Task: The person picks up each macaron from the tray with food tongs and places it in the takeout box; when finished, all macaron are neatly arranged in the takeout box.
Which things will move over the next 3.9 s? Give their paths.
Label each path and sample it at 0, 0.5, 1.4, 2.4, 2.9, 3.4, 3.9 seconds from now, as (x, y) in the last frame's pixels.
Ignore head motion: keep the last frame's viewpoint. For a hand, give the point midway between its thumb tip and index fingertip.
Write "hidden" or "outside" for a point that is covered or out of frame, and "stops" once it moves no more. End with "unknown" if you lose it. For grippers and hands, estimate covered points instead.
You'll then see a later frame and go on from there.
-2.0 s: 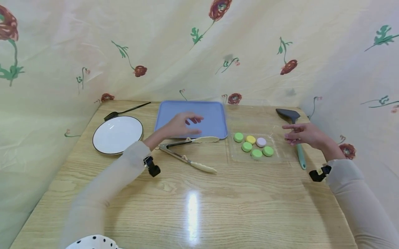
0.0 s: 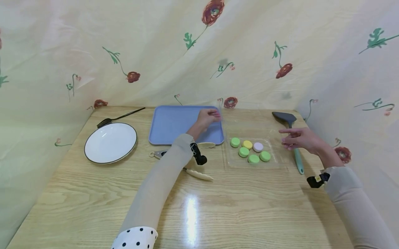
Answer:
left hand: (226, 114) (227, 113) (229, 112) (231, 115) (231, 122) (232, 129) (231, 135)

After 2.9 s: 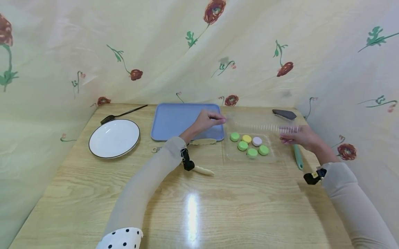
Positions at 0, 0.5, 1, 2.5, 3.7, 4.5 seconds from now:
left hand: (232, 121) (233, 127) (231, 134) (233, 144) stops
right hand: (286, 133) (290, 132) (296, 138) (292, 144) stops

